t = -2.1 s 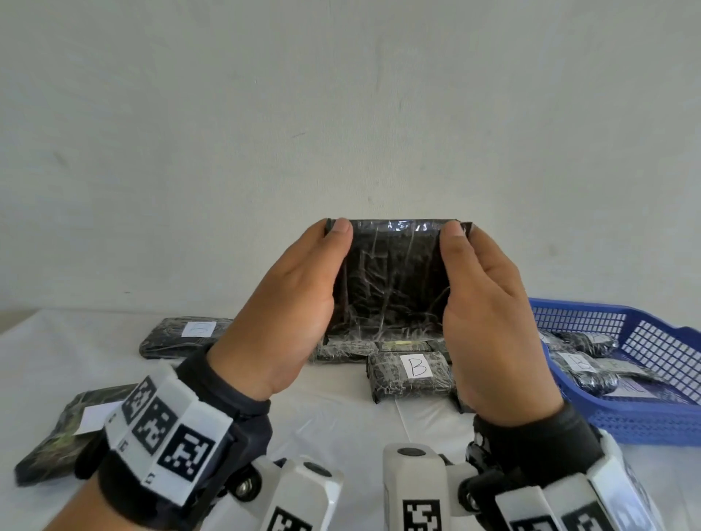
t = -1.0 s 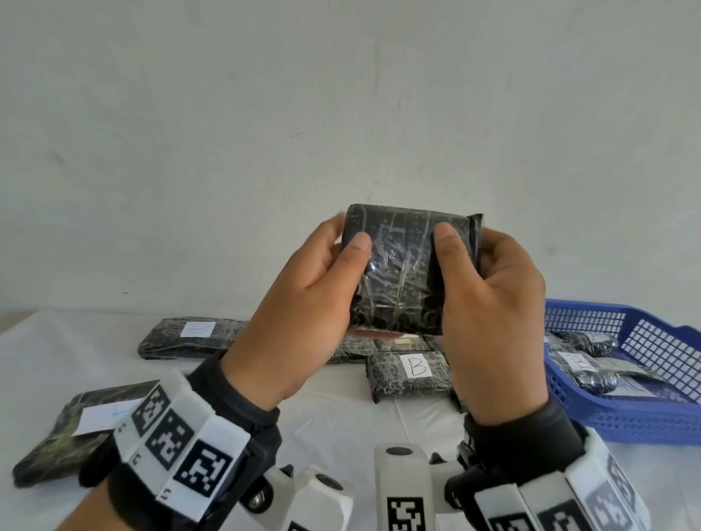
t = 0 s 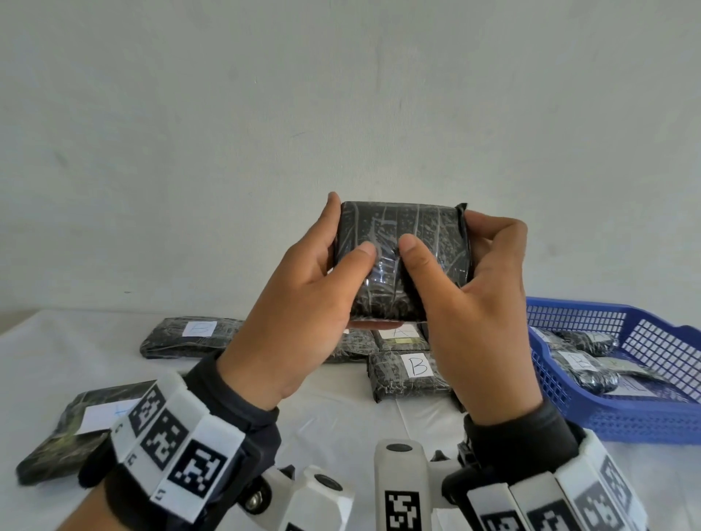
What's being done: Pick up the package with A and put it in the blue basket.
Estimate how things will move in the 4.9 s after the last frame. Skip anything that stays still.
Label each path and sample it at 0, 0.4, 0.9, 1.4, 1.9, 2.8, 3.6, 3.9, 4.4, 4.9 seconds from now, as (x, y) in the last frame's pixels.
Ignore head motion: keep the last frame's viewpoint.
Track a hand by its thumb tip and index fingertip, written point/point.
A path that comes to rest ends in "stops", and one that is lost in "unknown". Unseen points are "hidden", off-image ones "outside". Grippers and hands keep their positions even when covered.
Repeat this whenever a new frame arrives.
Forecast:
square black plastic-wrapped package: (400, 262) (397, 252) (400, 249) (395, 239) (392, 236) (403, 255) (390, 257) (398, 258) (390, 247) (398, 255)
left hand: (369, 232)/(333, 177) (354, 247)/(331, 192) (376, 254)/(333, 183) (380, 249)/(353, 172) (372, 251)/(377, 217) (388, 235)/(391, 247) (331, 205)/(360, 218) (335, 207)/(358, 246) (371, 216)/(382, 244) (381, 221)/(367, 267)
right hand: (410, 236)/(454, 223) (446, 230)/(446, 210) (403, 247)/(447, 207) (394, 248)/(439, 194) (428, 247)/(442, 198) (417, 235)/(416, 252) (464, 228)/(410, 258) (391, 277)/(402, 255) (425, 231)/(390, 242) (408, 236)/(393, 248)

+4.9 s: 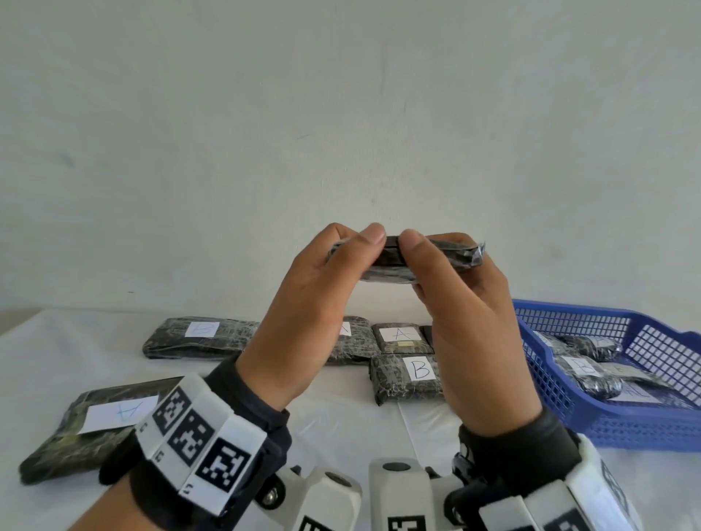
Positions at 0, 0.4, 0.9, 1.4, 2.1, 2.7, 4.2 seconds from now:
square black plastic-wrapped package: (403, 258) (401, 256) (404, 262) (398, 259) (395, 268) (396, 270) (385, 270)
left hand: (387, 224)/(372, 269) (352, 211)/(380, 250) (392, 223)/(387, 266) (361, 215)/(390, 248) (365, 262)/(378, 244) (372, 248)/(383, 254) (310, 228)/(337, 234)
right hand: (414, 239)/(397, 251) (463, 240)/(430, 247) (418, 238)/(400, 249) (449, 238)/(429, 232) (408, 273)/(399, 252) (402, 248)/(414, 267) (343, 304)/(403, 240)

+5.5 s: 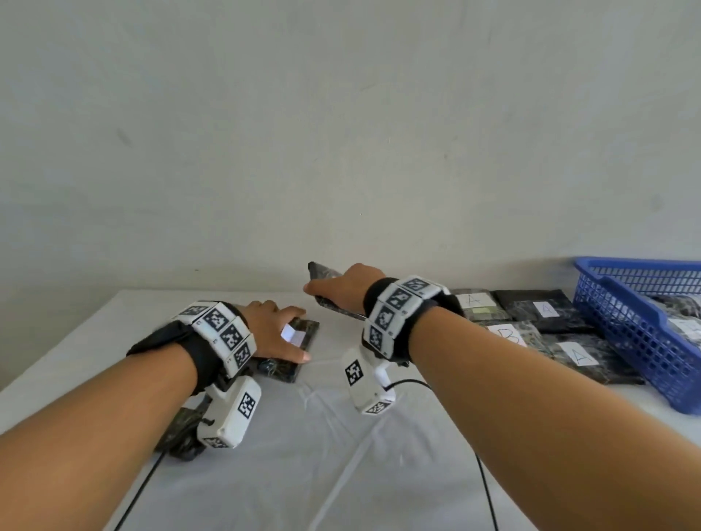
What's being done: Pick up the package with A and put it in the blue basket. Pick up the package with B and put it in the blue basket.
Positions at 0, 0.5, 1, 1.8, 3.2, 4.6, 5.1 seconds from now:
square black plastic-wrapped package: (333, 289) (328, 308) (341, 314) (415, 327) hidden hidden hidden
narrow dark package labeled B and IN PROGRESS: (289, 348) (299, 337) (283, 313) (523, 251) (565, 318) (574, 330) (565, 311)
left hand: (310, 354)/(297, 306) (302, 355)/(286, 325) (282, 301)/(263, 309) (475, 243)/(479, 246) (538, 268)/(573, 253) (548, 268)/(568, 262) (557, 276)/(559, 234)
right hand: (306, 284)/(342, 289) (310, 305)/(343, 304) (360, 316)/(371, 327) (578, 243)/(574, 251) (580, 254)/(605, 272) (600, 237)/(601, 267) (560, 262)/(586, 250)

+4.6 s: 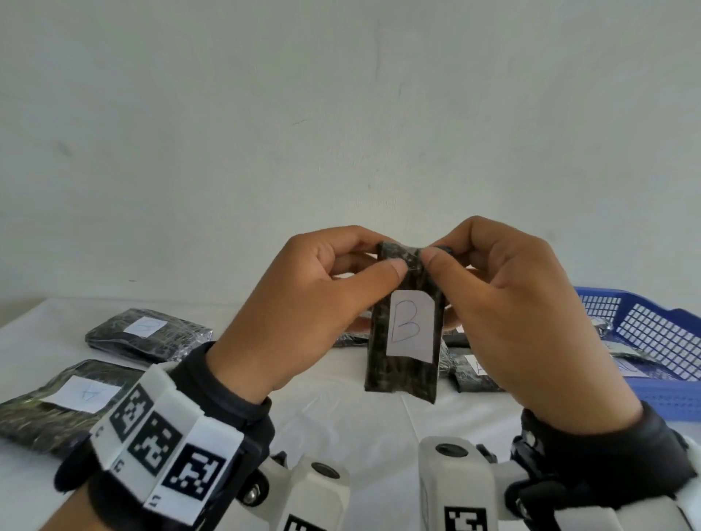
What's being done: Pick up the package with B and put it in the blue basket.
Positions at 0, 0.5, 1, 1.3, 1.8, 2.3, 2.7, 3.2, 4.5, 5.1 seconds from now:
narrow dark package labeled B and IN PROGRESS: (407, 323) (407, 309) (404, 292) (402, 283) (402, 261) (398, 248) (395, 250) (401, 268) (403, 258) (397, 258)
left hand: (388, 272)/(404, 268) (399, 280)/(404, 247) (400, 293)/(395, 221) (387, 290)/(391, 209) (387, 283)/(374, 180) (387, 278)/(364, 186) (386, 285)/(364, 189) (386, 290)/(391, 239) (395, 242)/(431, 263) (392, 232)/(423, 253)
right hand: (425, 249)/(426, 273) (406, 269)/(420, 260) (401, 277)/(416, 241) (408, 266)/(412, 218) (403, 282)/(426, 194) (396, 282)/(426, 188) (394, 297)/(421, 192) (380, 321)/(409, 200) (436, 247)/(387, 272) (420, 223)/(400, 262)

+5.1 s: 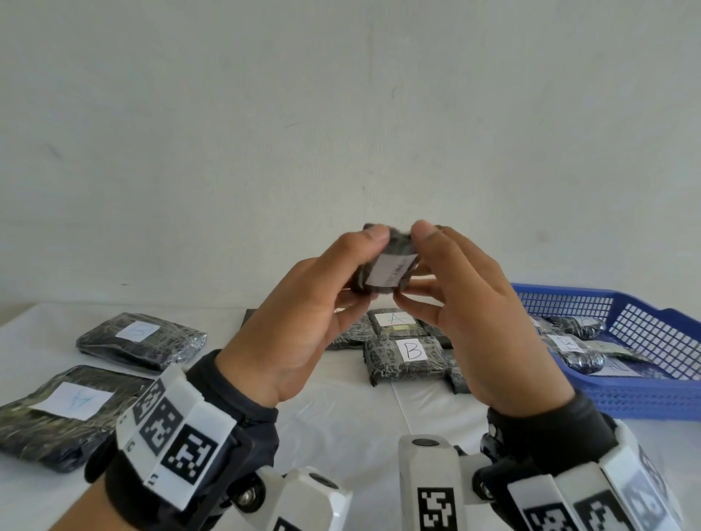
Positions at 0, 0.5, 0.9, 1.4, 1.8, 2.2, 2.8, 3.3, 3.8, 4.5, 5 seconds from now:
narrow dark package labeled B and IN PROGRESS: (390, 261) (389, 328) (392, 329) (395, 322) (401, 306) (388, 281) (383, 272) (392, 288) (401, 268) (394, 270) (371, 259)
left hand: (385, 235)/(416, 256) (368, 268)/(374, 272) (381, 275)/(374, 275) (387, 295)/(384, 268) (390, 303)/(392, 250) (379, 297)/(378, 228) (376, 293)/(370, 212) (401, 280)/(398, 258) (386, 251)/(407, 273) (381, 246)/(412, 270) (351, 238)/(366, 244)
right hand: (412, 226)/(394, 264) (400, 263)/(389, 292) (407, 261)/(394, 286) (402, 269)/(400, 275) (400, 290)/(400, 254) (396, 315)/(407, 231) (385, 324)/(408, 220) (409, 284)/(387, 272) (429, 255)/(392, 277) (415, 241)/(384, 272) (401, 263)/(398, 253)

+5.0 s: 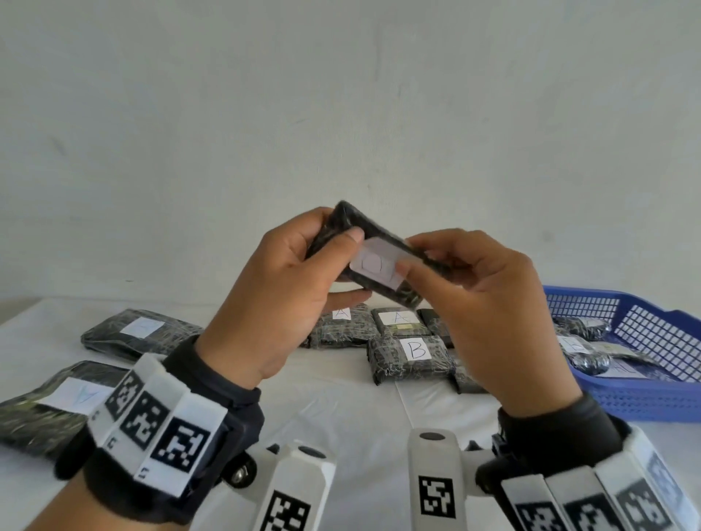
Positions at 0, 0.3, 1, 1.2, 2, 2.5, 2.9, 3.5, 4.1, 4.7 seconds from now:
narrow dark package labeled B and IN PROGRESS: (378, 257) (400, 253) (407, 251) (408, 249) (397, 250) (394, 255) (378, 246) (392, 237) (391, 231) (390, 237)
left hand: (358, 235)/(372, 242) (363, 241)/(377, 229) (393, 236)/(388, 243) (378, 230)/(388, 247) (343, 226)/(378, 247) (347, 223)/(378, 249) (327, 218)/(366, 242) (359, 235)/(361, 211) (355, 235)/(362, 202) (349, 229)/(360, 209)
right hand: (408, 261)/(405, 252) (455, 229)/(426, 246) (423, 243)/(426, 238) (432, 236)/(427, 236) (459, 220)/(417, 247) (453, 224)/(413, 236) (401, 285)/(410, 205) (455, 239)/(439, 209) (447, 229)/(444, 208) (457, 233)/(436, 211)

